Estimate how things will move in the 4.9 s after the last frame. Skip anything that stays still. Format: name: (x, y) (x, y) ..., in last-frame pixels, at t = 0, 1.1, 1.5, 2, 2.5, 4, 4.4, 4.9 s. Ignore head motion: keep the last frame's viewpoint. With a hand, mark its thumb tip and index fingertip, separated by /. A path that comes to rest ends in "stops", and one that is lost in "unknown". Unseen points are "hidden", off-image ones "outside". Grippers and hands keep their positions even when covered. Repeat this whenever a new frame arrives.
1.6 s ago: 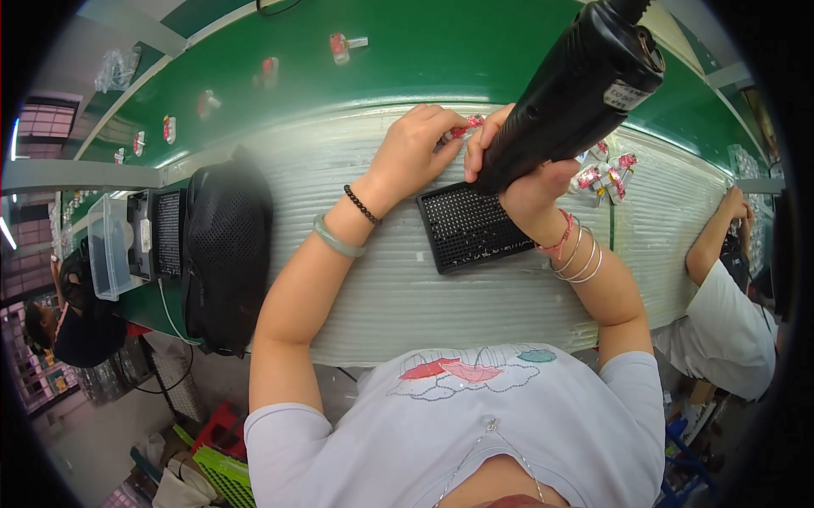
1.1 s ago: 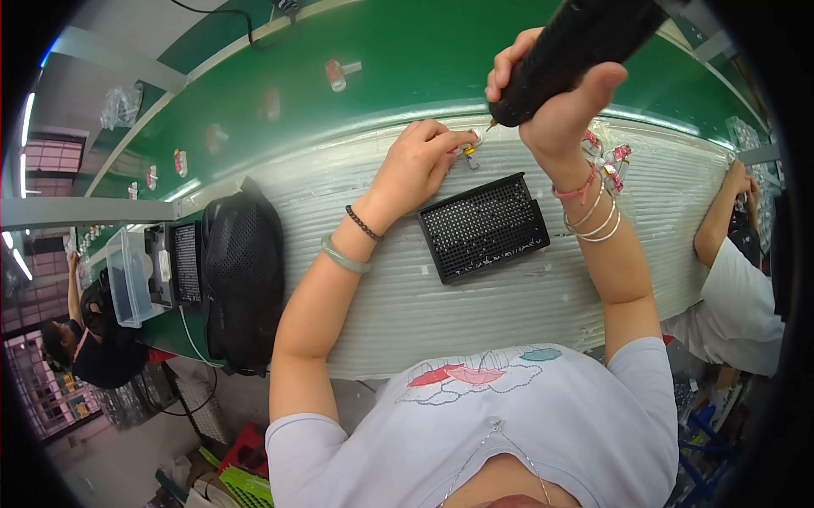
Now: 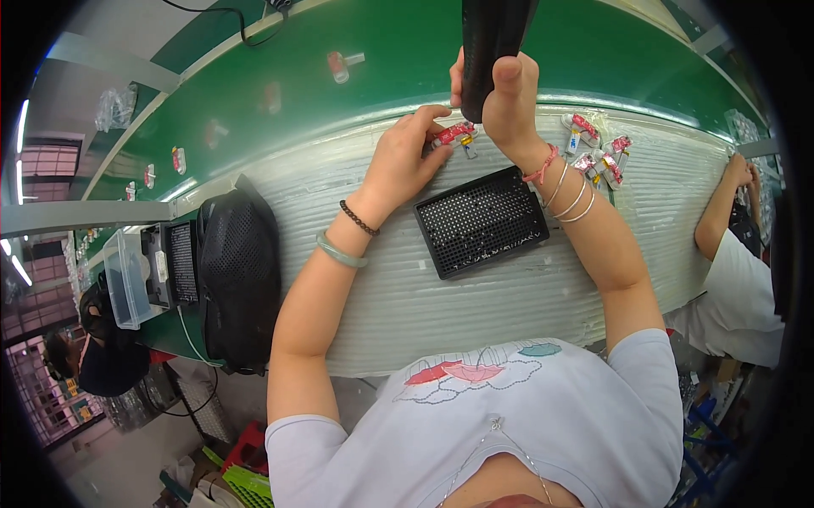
black electric screwdriver: (493, 44) (540, 91) (538, 92) (573, 66) (481, 41) (617, 38) (546, 79) (520, 85)
red circuit board in white shell with battery: (454, 132) (432, 138) (431, 139) (430, 141) (435, 141) hidden hidden hidden
red circuit board in white shell with battery: (337, 66) (337, 66) (337, 66) (337, 66) (337, 66) (375, 60) (430, 142) (424, 143)
right hand: (507, 63)/(465, 76) (561, 179)/(458, 140) (546, 186)/(453, 143) (626, 147)/(468, 94) (506, 79)/(433, 76) (708, 105)/(539, 29) (591, 157)/(462, 127) (547, 164)/(447, 137)

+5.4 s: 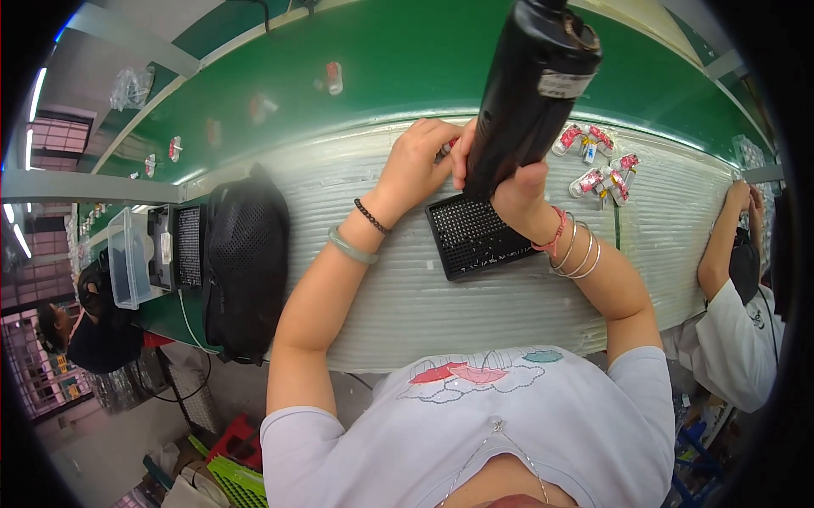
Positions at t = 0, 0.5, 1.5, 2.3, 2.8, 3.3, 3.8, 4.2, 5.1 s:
black electric screwdriver: (528, 95) (577, 69) (552, 69) (579, 104) (574, 112) (558, 112) (574, 49) (527, 45) (482, 36)
red circuit board in white shell with battery: (449, 146) (494, 148) (488, 149) (473, 153) (463, 155) (474, 150) (485, 145) (477, 146) (472, 149)
left hand: (456, 157)/(460, 142) (471, 162)/(482, 147) (472, 160)/(485, 146) (470, 160)/(478, 148) (471, 161)/(481, 146) (469, 161)/(478, 149) (471, 159)/(477, 126) (472, 161)/(461, 137) (467, 157)/(455, 140)
right hand: (550, 177)/(464, 150) (600, 108)/(512, 82) (563, 102)/(497, 95) (620, 192)/(490, 137) (583, 199)/(486, 152) (558, 193)/(478, 160) (613, 103)/(491, 72) (542, 88)/(470, 93) (496, 79)/(463, 98)

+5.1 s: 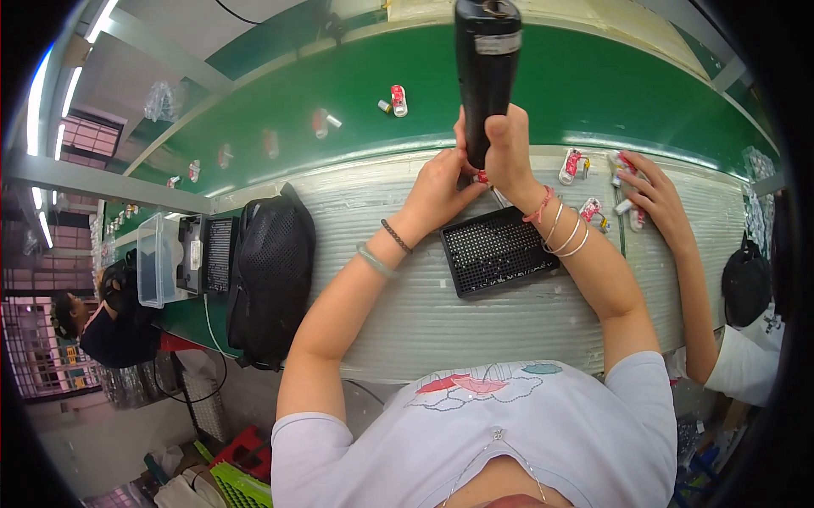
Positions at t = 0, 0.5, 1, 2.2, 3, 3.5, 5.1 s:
black electric screwdriver: (486, 74) (659, 77) (569, 131) (611, 105) (554, 104) (611, 124) (612, 132)
red circuit board in white shell with battery: (398, 99) (409, 97) (470, 175) (493, 179) (493, 176) (491, 179) (484, 175)
left hand: (481, 185)/(469, 169) (427, 100)/(410, 88) (475, 173)/(478, 159) (488, 196)/(501, 182) (484, 192)/(500, 181) (487, 191)/(501, 180) (485, 186)/(485, 170)
right hand: (496, 114)/(473, 130) (717, 139)/(585, 64) (587, 198)/(494, 173) (639, 162)/(530, 124) (566, 131)/(509, 133) (637, 186)/(526, 140) (627, 198)/(526, 158)

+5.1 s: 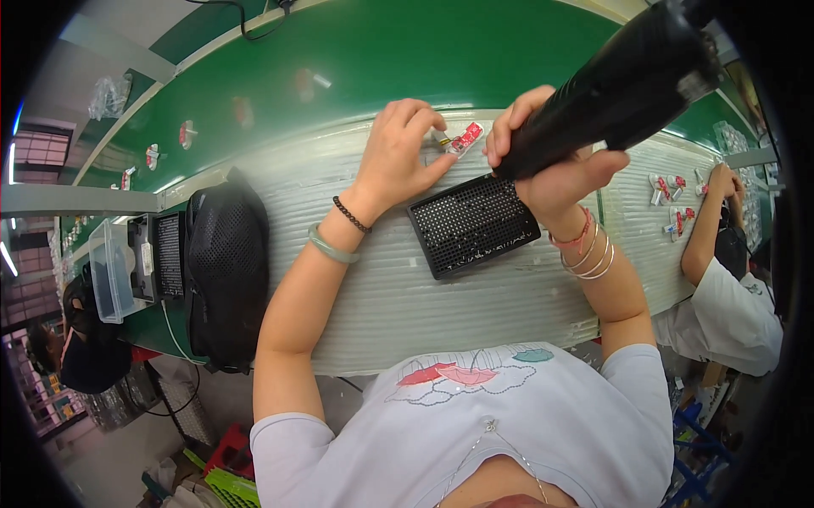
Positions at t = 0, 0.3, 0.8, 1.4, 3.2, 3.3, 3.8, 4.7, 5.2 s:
black electric screwdriver: (608, 95) (554, 53) (548, 45) (527, 54) (599, 25) (632, 23) (638, 57) (583, 105) (579, 106)
red circuit board in white shell with battery: (466, 138) (463, 140) (466, 125) (471, 144) (527, 116) (522, 128) (546, 130) stops
red circuit board in white shell with battery: (304, 85) (304, 85) (304, 85) (304, 85) (304, 85) (304, 85) (327, 69) (452, 133) (453, 132)
left hand: (452, 153)/(452, 135) (454, 158)/(435, 145) (463, 152)/(451, 129) (458, 160)/(450, 142) (509, 128)/(498, 120) (515, 137)/(498, 127) (342, 77)/(330, 67) (435, 151)/(440, 137) (434, 152)/(440, 137)
right hand: (628, 167)/(504, 120) (589, 95)/(477, 76) (578, 78)/(479, 67) (555, 78)/(467, 81) (617, 70)/(527, 53) (683, 71)/(567, 30) (717, 113)/(582, 40) (608, 173)/(499, 137) (587, 175)/(491, 145)

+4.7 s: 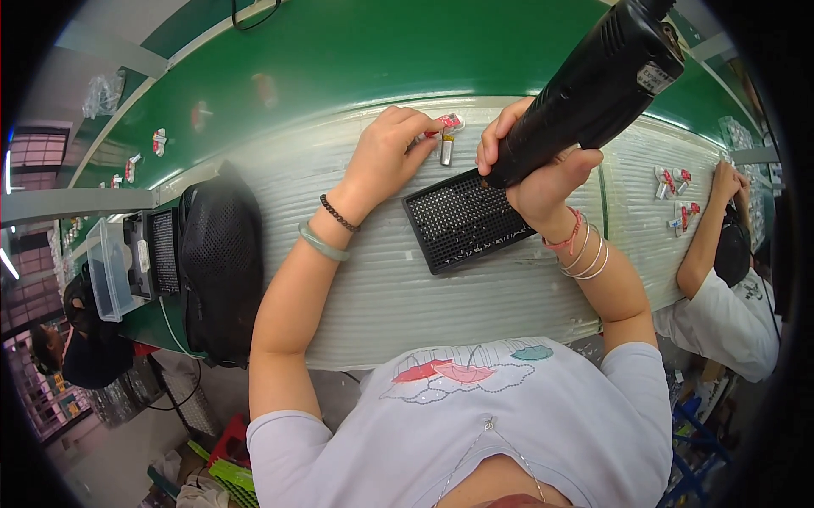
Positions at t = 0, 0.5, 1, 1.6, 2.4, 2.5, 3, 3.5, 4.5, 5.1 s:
black electric screwdriver: (588, 95) (583, 96) (584, 52) (539, 50) (607, 104) (603, 104) (585, 98) (575, 96) (501, 40) (528, 16)
red circuit board in white shell with battery: (445, 124) (446, 124) (466, 133) (466, 132) (464, 133) (463, 133) (461, 134) (461, 133) (446, 138) (466, 141)
left hand: (432, 141)/(438, 126) (431, 142)/(437, 127) (446, 151)/(457, 136) (446, 150)/(457, 136) (446, 148)/(455, 136) (446, 149)/(455, 135) (445, 150)/(456, 135) (447, 148)/(455, 136) (447, 149)/(436, 121) (451, 148)/(440, 125)
right hand: (614, 169)/(498, 127) (591, 171)/(490, 135) (644, 110)/(501, 65) (566, 88)/(477, 73) (647, 187)/(508, 122) (633, 192)/(499, 130) (610, 182)/(492, 136) (579, 179)/(483, 140) (514, 76)/(437, 83) (561, 54)/(466, 53)

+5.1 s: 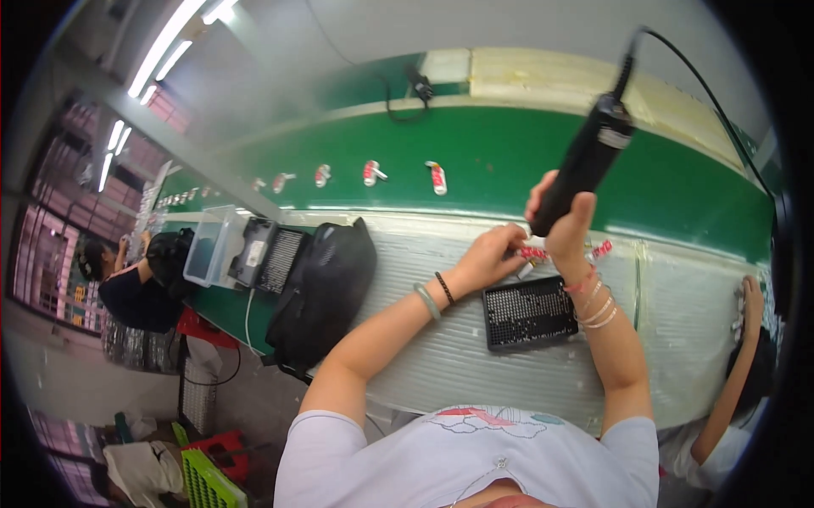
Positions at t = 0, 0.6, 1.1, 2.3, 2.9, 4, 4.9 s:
black electric screwdriver: (581, 165) (746, 224) (701, 208) (581, 221) (581, 219) (564, 181) (579, 214)
red circuit board in white shell with battery: (533, 253) (589, 246) (589, 246) (589, 246) (589, 246) (589, 246) hidden
red circuit board in white shell with battery: (438, 178) (438, 178) (437, 175) (507, 242) (507, 245) (512, 248) (501, 254)
left hand: (523, 259)/(519, 240) (558, 213)/(556, 201) (437, 175)/(433, 169) (505, 254)/(508, 246) (505, 256)/(512, 246) (509, 261)/(518, 252) (508, 262)/(515, 254)

